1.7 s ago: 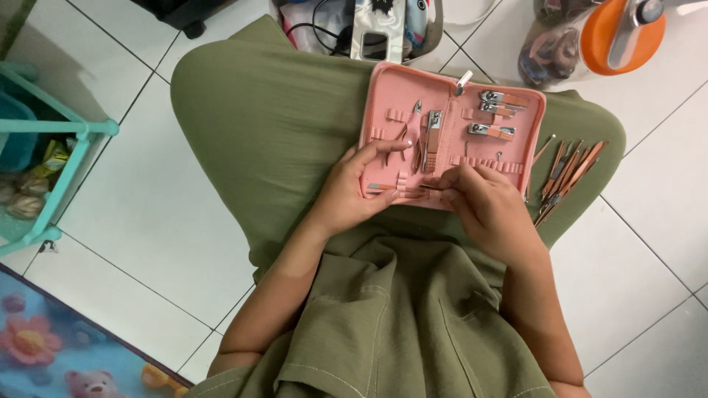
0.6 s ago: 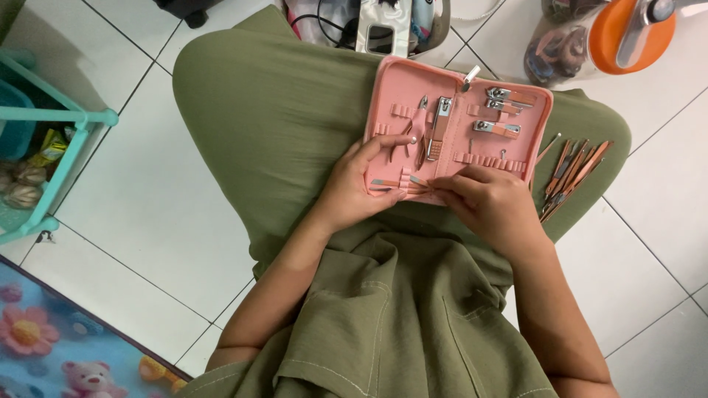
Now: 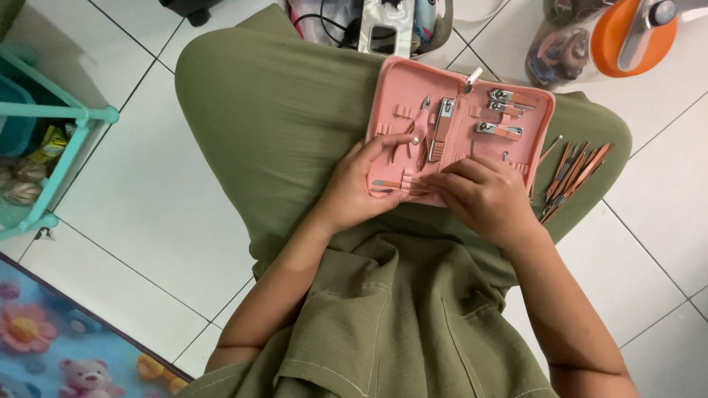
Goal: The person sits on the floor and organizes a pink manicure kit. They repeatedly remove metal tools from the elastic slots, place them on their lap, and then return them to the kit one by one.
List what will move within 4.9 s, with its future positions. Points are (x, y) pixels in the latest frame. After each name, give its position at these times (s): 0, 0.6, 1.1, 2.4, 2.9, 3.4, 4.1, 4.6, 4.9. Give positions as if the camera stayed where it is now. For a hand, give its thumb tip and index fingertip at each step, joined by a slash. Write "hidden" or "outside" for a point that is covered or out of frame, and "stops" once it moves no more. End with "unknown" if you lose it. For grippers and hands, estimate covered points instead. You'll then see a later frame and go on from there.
pink manicure case: (459, 134) (458, 134) (459, 136) (458, 135) (439, 138) (469, 138) stops
rose-gold flat-blade tool: (425, 184) (414, 183) (400, 181) (406, 179) (414, 182) stops
left hand: (403, 193)/(408, 138) (403, 197)/(406, 137) (405, 199)/(409, 139) (374, 173)/(403, 133) (392, 178)/(408, 139) (512, 204)/(559, 168) (536, 234)/(585, 199) (536, 234)/(580, 192) (542, 237)/(591, 194)
right hand: (438, 190)/(429, 180) (454, 193)/(451, 181) (425, 190)/(427, 182) (433, 186)/(432, 179) (515, 187)/(521, 176) (597, 184)/(604, 184) (597, 191)/(600, 189) (601, 192)/(608, 186) (604, 192)/(621, 183)

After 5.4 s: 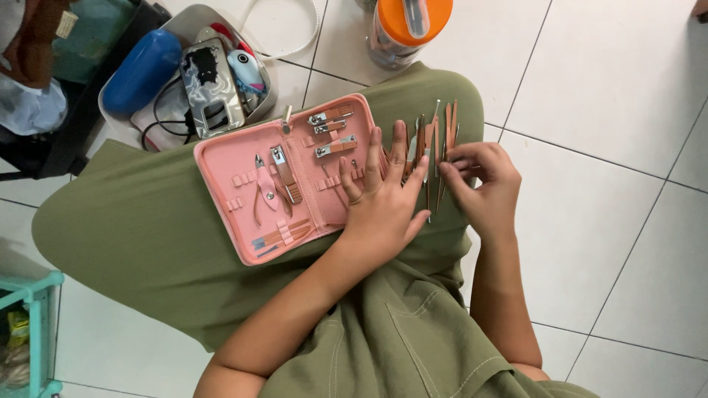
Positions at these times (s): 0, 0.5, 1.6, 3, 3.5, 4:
rose-gold narrow chisel tool: hidden hidden (468, 141) (305, 221) stops
left hand: (427, 215)/(426, 160) (422, 218)/(421, 164) (414, 212)/(410, 171) (262, 247)/(243, 219) (281, 248)/(244, 198) (282, 251)/(240, 194)
right hand: (443, 165)/(452, 155) (435, 156)/(442, 149) (464, 162)/(461, 158) (323, 220)/(313, 212) stops

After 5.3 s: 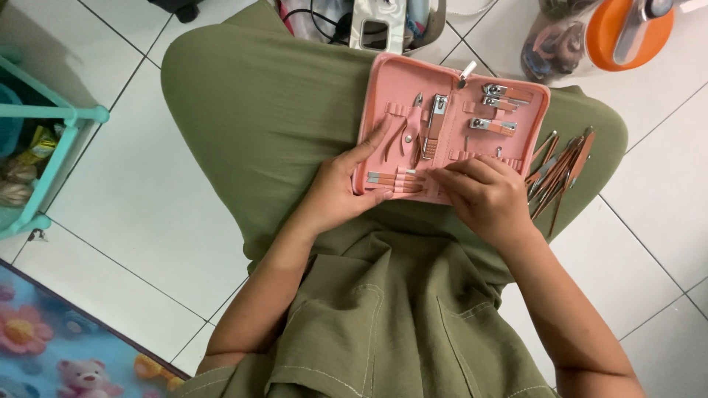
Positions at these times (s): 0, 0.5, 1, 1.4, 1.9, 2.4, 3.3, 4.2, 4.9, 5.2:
pink manicure case: (452, 130) (451, 132) (452, 131) (453, 131) (451, 133) (451, 132) (451, 131) (452, 131) (470, 139) (486, 141)
rose-gold narrow chisel tool: (421, 174) (421, 174) (420, 175) (409, 172) (415, 174) (412, 173) (398, 169) stops
left hand: (386, 196)/(388, 119) (388, 196)/(383, 119) (387, 195)/(384, 123) (387, 194)/(385, 121) (389, 193)/(384, 120) (387, 194)/(384, 120) (373, 172)/(381, 121) (386, 199)/(380, 121) (412, 172)/(407, 83) (520, 231)/(563, 186)
right hand: (445, 183)/(434, 171) (446, 186)/(433, 175) (434, 182)/(432, 173) (423, 179)/(419, 170) (440, 182)/(444, 178) (436, 180)/(442, 174) (421, 176)/(426, 170) (423, 197)/(427, 194) (477, 192)/(481, 183) (577, 196)/(586, 185)

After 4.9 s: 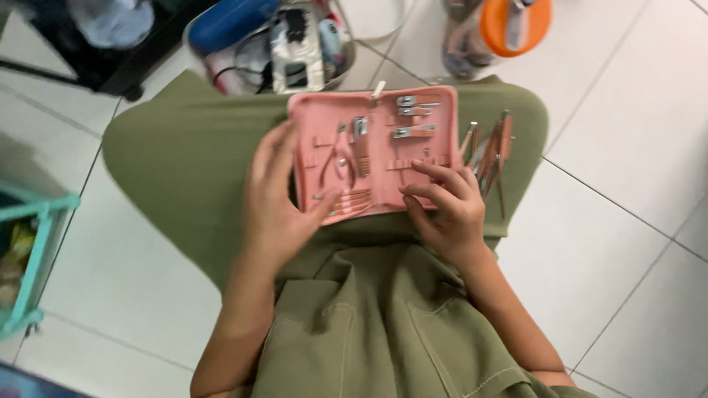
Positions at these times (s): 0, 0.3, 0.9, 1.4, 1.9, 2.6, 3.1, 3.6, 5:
pink manicure case: (376, 154) (393, 152) (393, 152) (393, 152) (393, 152) (389, 156) (384, 154) stops
thin rose-gold needle tool: (501, 195) (502, 194) (503, 193) (489, 219) (435, 217) (402, 215) (342, 210) (343, 207) (375, 199)
left hand: (339, 193)/(302, 120) (452, 224)/(473, 177) (460, 216)/(478, 177) (481, 221)/(488, 183) (433, 215)/(431, 199) (317, 177)/(292, 135) (307, 171)/(293, 136) stops
right hand: (411, 197)/(409, 188) (500, 181)/(502, 170) (509, 200)/(512, 199) (496, 215)/(492, 214) (439, 232)/(435, 219) (408, 220)/(402, 201) (350, 228)/(342, 207) (347, 221)/(341, 203) (378, 215)/(378, 186)

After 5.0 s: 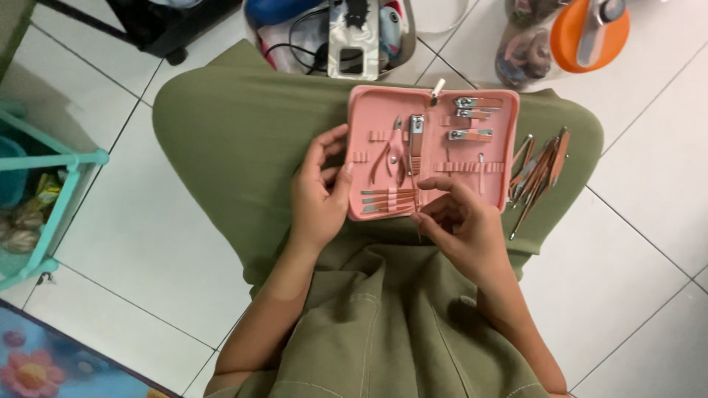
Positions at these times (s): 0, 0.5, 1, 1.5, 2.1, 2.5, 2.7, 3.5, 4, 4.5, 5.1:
thin rose-gold needle tool: (415, 199) (468, 198) (507, 208) (496, 217) (495, 209) (495, 202) (495, 193) (496, 165) stops
left hand: (350, 164)/(343, 130) (358, 165)/(347, 119) (422, 180)/(372, 126) (467, 216)/(500, 197) (473, 216)/(491, 211) (469, 217)/(490, 211) (472, 217)/(489, 213) (464, 218)/(478, 217) (468, 213)/(488, 205) (477, 206)/(503, 199) (465, 219)/(495, 204)
right hand: (418, 216)/(421, 186) (470, 210)/(483, 181) (509, 208)/(539, 186) (498, 228)/(503, 214) (497, 225)/(501, 208) (495, 224)/(500, 208) (496, 218)/(501, 204) (501, 172)/(513, 174) (506, 176)/(523, 171) (510, 177)/(531, 171) (570, 174)/(586, 168)

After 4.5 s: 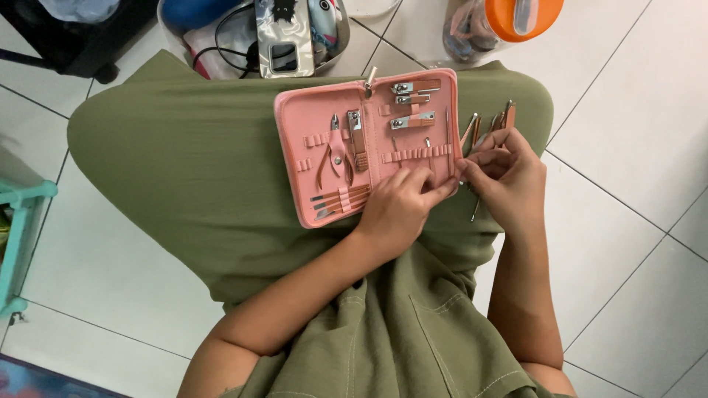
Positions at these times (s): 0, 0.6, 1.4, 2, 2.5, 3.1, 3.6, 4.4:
slim metal ear pick: hidden hidden (510, 170) (524, 164) stops
long rose-gold loop-tip tool: (477, 205) (477, 205) (477, 205) (477, 205) (482, 190) (482, 206) (464, 180) (528, 85)
left hand: (434, 196)/(458, 185) (424, 210)/(450, 191) (418, 210)/(426, 200) (430, 213)/(436, 196) (434, 211)/(441, 194) (441, 203)/(452, 185) (441, 192)/(451, 175) (438, 225)/(457, 189)
right hand: (463, 161)/(483, 153) (522, 150)/(536, 142) (511, 190)/(532, 186) (522, 187)/(543, 183) (487, 206)/(503, 211) (491, 224)/(512, 216) (517, 188)/(494, 183) (523, 104)/(562, 61)

